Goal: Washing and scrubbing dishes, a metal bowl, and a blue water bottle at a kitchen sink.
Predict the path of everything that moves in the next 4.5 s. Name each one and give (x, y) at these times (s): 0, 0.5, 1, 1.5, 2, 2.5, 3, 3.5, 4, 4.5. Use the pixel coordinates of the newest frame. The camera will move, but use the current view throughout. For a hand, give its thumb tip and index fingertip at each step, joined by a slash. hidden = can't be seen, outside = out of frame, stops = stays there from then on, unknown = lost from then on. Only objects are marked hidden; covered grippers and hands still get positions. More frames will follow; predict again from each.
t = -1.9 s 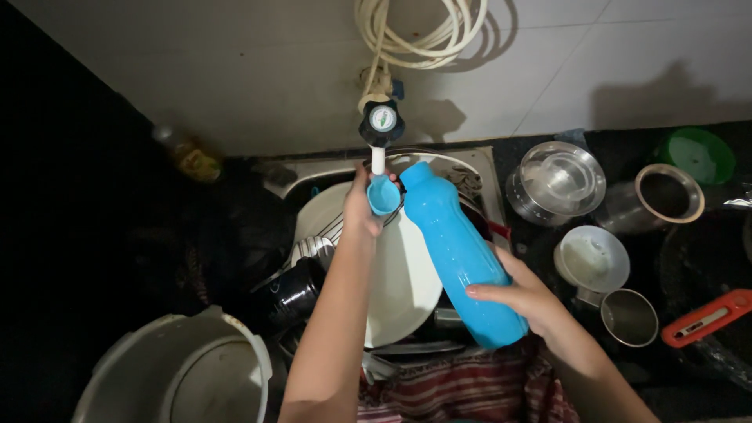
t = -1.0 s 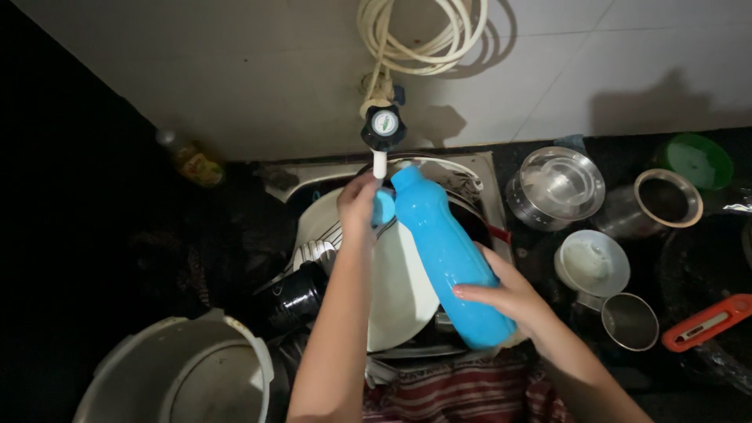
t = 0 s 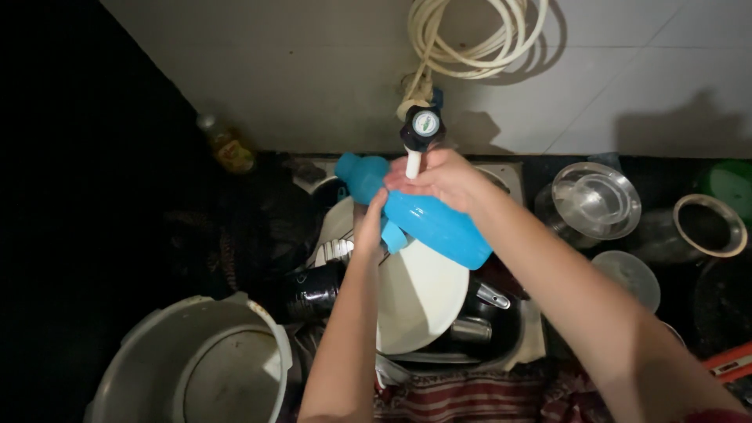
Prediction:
blue plastic water bottle: (417, 213) (414, 205) (404, 204) (404, 202) (373, 191) (382, 207) (409, 255) (437, 280) (458, 275) (449, 286)
small blue bottle cap: (394, 236) (391, 234) (380, 232) (379, 231) (352, 220) (351, 229) (367, 256) (376, 234) (384, 228) (378, 227)
black tap knob with white center: (425, 125) (422, 129) (409, 136) (412, 138) (427, 146) (423, 133) stops
left hand: (382, 191)/(373, 182) (374, 185)/(364, 181) (366, 181)/(364, 183) (366, 181)/(361, 178) (345, 168)/(317, 169) (358, 177)/(334, 174) (396, 211)/(386, 199) (401, 198)/(399, 192) (415, 189)/(414, 203) (410, 196)/(411, 202)
right hand: (412, 180)/(396, 165) (416, 163)/(425, 111) (414, 165)/(401, 127) (421, 153)/(404, 130) (439, 162)/(411, 137) (430, 187)/(424, 161) (402, 188)/(402, 192) (432, 256)/(425, 241) (433, 268)/(457, 210) (441, 279)/(428, 247)

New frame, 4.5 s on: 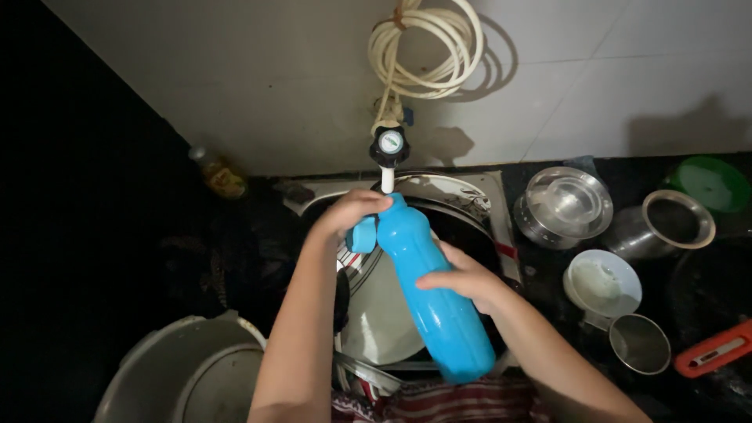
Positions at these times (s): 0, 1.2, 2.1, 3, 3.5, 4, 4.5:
blue plastic water bottle: (434, 288) (429, 262) (533, 297) (556, 310) (602, 249) (571, 241) (416, 256)
small blue bottle cap: (362, 235) (352, 213) (382, 220) (382, 219) (388, 236) stops
left hand: (390, 203)/(393, 208) (336, 205)/(354, 189) (376, 199)/(384, 192) (376, 192)/(383, 197) (384, 212)/(391, 214) (381, 215)/(392, 218) (373, 211)/(381, 215)
right hand: (422, 281)/(411, 251) (414, 276)/(421, 213) (524, 326)/(546, 269) (521, 336)/(513, 264) (549, 266)/(530, 231) (512, 272)/(502, 219) (396, 256)/(396, 227)

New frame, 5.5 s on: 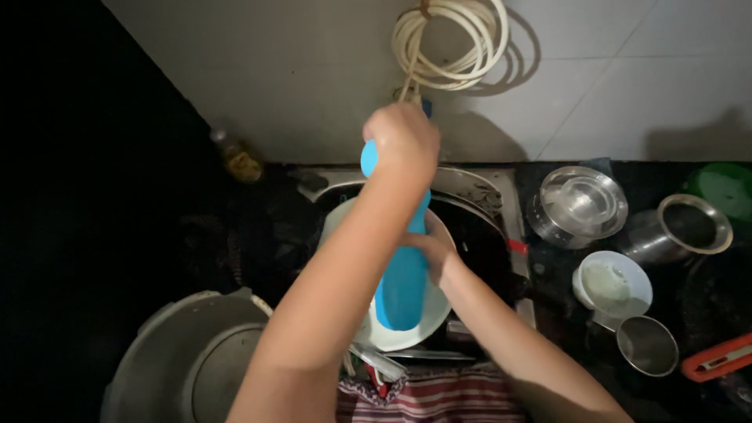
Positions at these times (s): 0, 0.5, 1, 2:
blue plastic water bottle: (407, 246) (398, 244) (397, 246) (440, 288)
small blue bottle cap: (369, 157) (380, 173) (375, 168) (360, 154)
left hand: (413, 146)/(408, 131) (404, 106)/(398, 124) (426, 163)/(388, 149) (450, 162)/(428, 145)
right hand: (394, 241)/(397, 207) (387, 240)/(396, 212) (386, 238)/(396, 210) (434, 290)/(442, 248)

